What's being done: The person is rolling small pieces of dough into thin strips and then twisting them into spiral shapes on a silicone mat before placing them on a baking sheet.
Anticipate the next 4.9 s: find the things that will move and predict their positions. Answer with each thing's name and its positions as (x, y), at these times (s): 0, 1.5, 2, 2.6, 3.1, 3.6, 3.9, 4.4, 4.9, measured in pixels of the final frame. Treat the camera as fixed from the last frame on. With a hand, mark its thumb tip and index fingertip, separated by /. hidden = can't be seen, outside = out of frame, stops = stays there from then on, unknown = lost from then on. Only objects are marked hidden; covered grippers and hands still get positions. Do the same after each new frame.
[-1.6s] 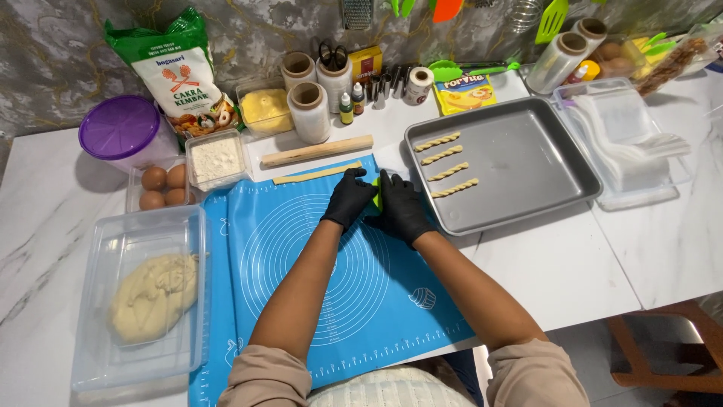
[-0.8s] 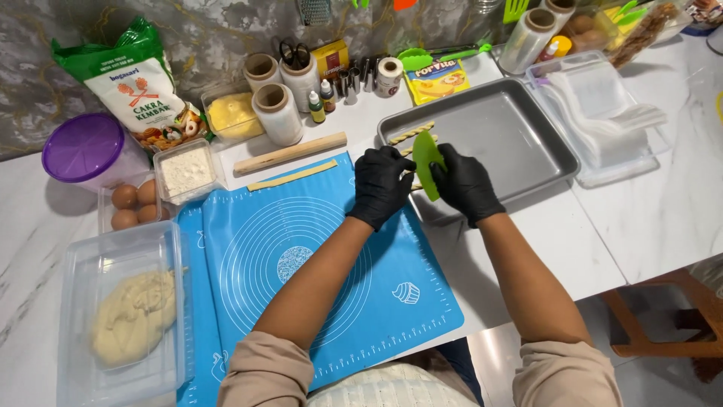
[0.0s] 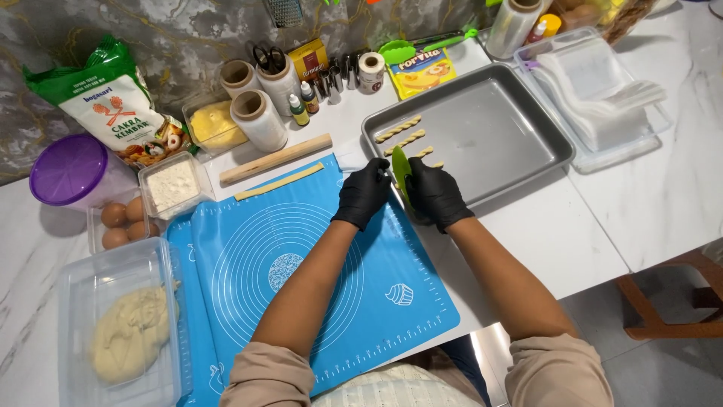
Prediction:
green plastic dough scraper: (401, 173) (430, 152) (480, 153) stops
left hand: (387, 177)/(386, 166) (390, 178)/(388, 171) (403, 172)/(394, 146) (396, 166)/(390, 162) (378, 175)/(370, 173) (338, 197)/(335, 186) (311, 213)/(315, 215) (228, 305)/(217, 303) (183, 355)/(179, 340)
right hand: (409, 181)/(412, 170) (430, 150)/(435, 140) (488, 153)/(502, 128) (446, 165)/(442, 158) (441, 172)/(439, 164) (440, 175)/(436, 164) (407, 177)/(399, 167) (287, 300)/(271, 287) (218, 320)/(208, 313)

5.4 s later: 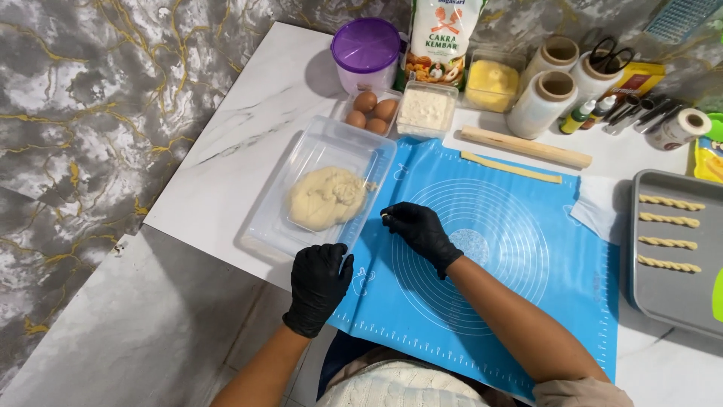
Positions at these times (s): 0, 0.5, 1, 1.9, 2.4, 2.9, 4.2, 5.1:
tiny dough scrap: (385, 216) (359, 191) hidden hidden hidden hidden hidden hidden
left hand: (349, 257)/(345, 250) (324, 239)/(318, 236) (324, 241)/(318, 237) (323, 244)/(318, 237) (324, 245)/(320, 236) (335, 248)/(330, 243) (401, 192)/(391, 154) (463, 162)/(477, 145)
right hand: (382, 219)/(381, 211) (362, 195)/(361, 190) (347, 197)/(352, 175) (339, 194)/(330, 180) (328, 197)/(324, 175) (361, 193)/(352, 166) (452, 237)/(446, 224) (558, 196)/(571, 174)

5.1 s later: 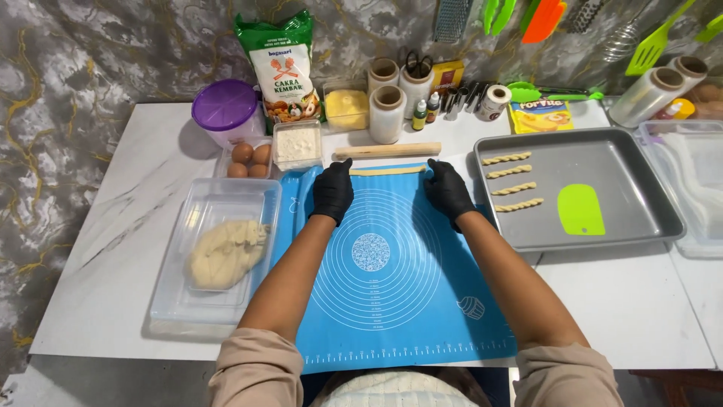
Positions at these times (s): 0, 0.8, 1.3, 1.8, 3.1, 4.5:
long thin dough strip: (387, 172) (388, 171) (384, 172) (375, 171) (394, 241) (388, 242)
left hand: (344, 178)/(350, 160) (348, 173)/(349, 164) (349, 174)/(349, 169) (352, 174)/(353, 167) (351, 240)/(354, 236) (387, 295)/(369, 249)
right hand: (426, 180)/(429, 159) (431, 183)/(433, 158) (417, 172)/(421, 163) (388, 150)/(387, 140) (439, 239)/(437, 229) (406, 266)/(413, 234)

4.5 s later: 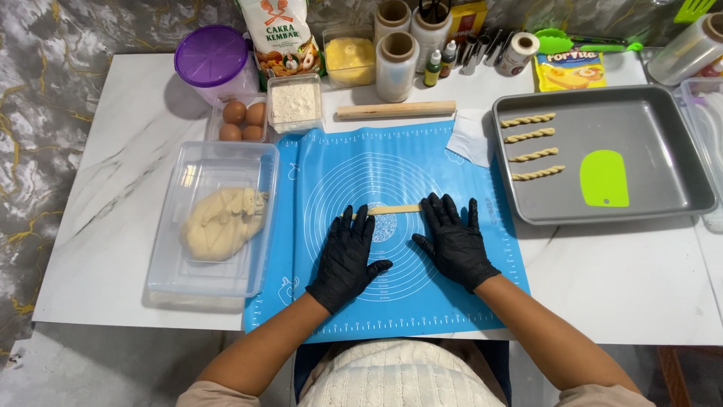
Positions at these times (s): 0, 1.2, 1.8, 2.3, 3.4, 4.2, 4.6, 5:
long thin dough strip: (394, 209) (399, 215) (398, 216) (387, 210) (357, 223) (381, 203) (395, 194) (393, 201)
left hand: (392, 264)/(373, 217) (386, 223)/(378, 185) (398, 248)/(380, 203) (403, 295)/(384, 242) (391, 309)/(365, 253) (376, 238)/(370, 202) (408, 237)/(387, 194) (420, 266)/(406, 219)
right hand: (413, 235)/(421, 201) (418, 196)/(420, 169) (403, 241)/(394, 212) (386, 214)/(376, 187) (364, 236)/(347, 212) (400, 218)/(389, 191) (407, 213)/(399, 186) (393, 188)/(383, 167)

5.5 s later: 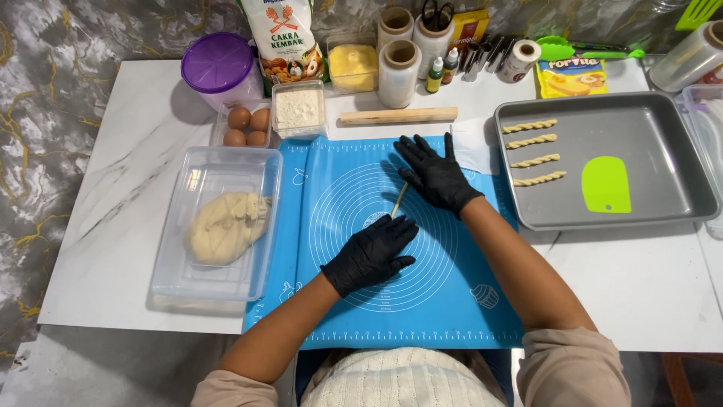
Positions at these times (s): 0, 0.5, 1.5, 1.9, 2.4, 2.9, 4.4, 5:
long thin dough strip: (399, 200) (416, 173) (424, 177) (423, 176) (399, 205) (403, 213) (398, 217) (399, 234)
left hand: (414, 261)/(421, 228) (430, 216)/(413, 176) (428, 223)/(417, 181) (440, 217)/(422, 176) (444, 243)/(429, 194) (444, 276)/(433, 229) (345, 227)/(352, 216) (337, 244)/(338, 219)
right hand: (399, 172)/(392, 147) (425, 195)/(420, 169) (433, 146)/(425, 122) (429, 190)/(419, 169) (394, 174)/(380, 161) (378, 156)/(364, 145) (449, 191)/(443, 182) (473, 253)/(461, 234)

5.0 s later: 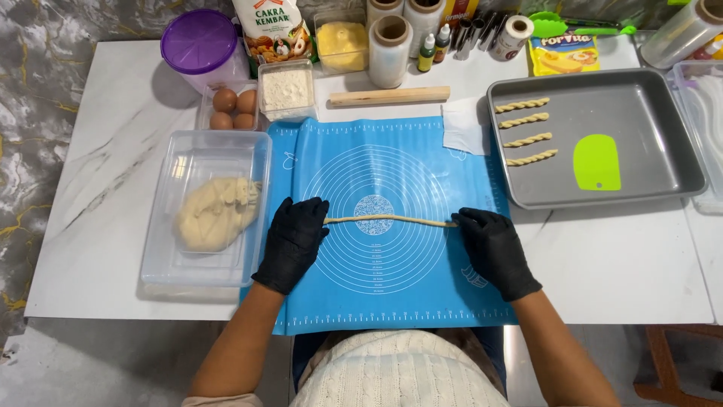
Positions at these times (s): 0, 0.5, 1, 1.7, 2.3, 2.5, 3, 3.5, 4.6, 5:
long thin dough strip: (390, 217) (409, 218) (403, 221) (393, 211) (372, 216) (369, 213) (355, 212) (367, 205) stops
left hand: (328, 229)/(328, 203) (417, 257)/(408, 211) (416, 275)/(410, 229) (413, 270)/(405, 226) (357, 238)/(336, 198) (362, 254)/(340, 212) (367, 292)/(348, 249) (340, 236)/(325, 200) (361, 278)/(347, 244) (337, 260)/(341, 241)
right hand: (464, 233)/(452, 215) (417, 245)/(419, 211) (415, 220)/(409, 190) (396, 179)/(387, 153) (382, 242)/(371, 211) (367, 249)/(356, 217) (361, 229)/(347, 200) (387, 232)/(373, 202) (400, 177)/(390, 148) (383, 157)/(378, 126)

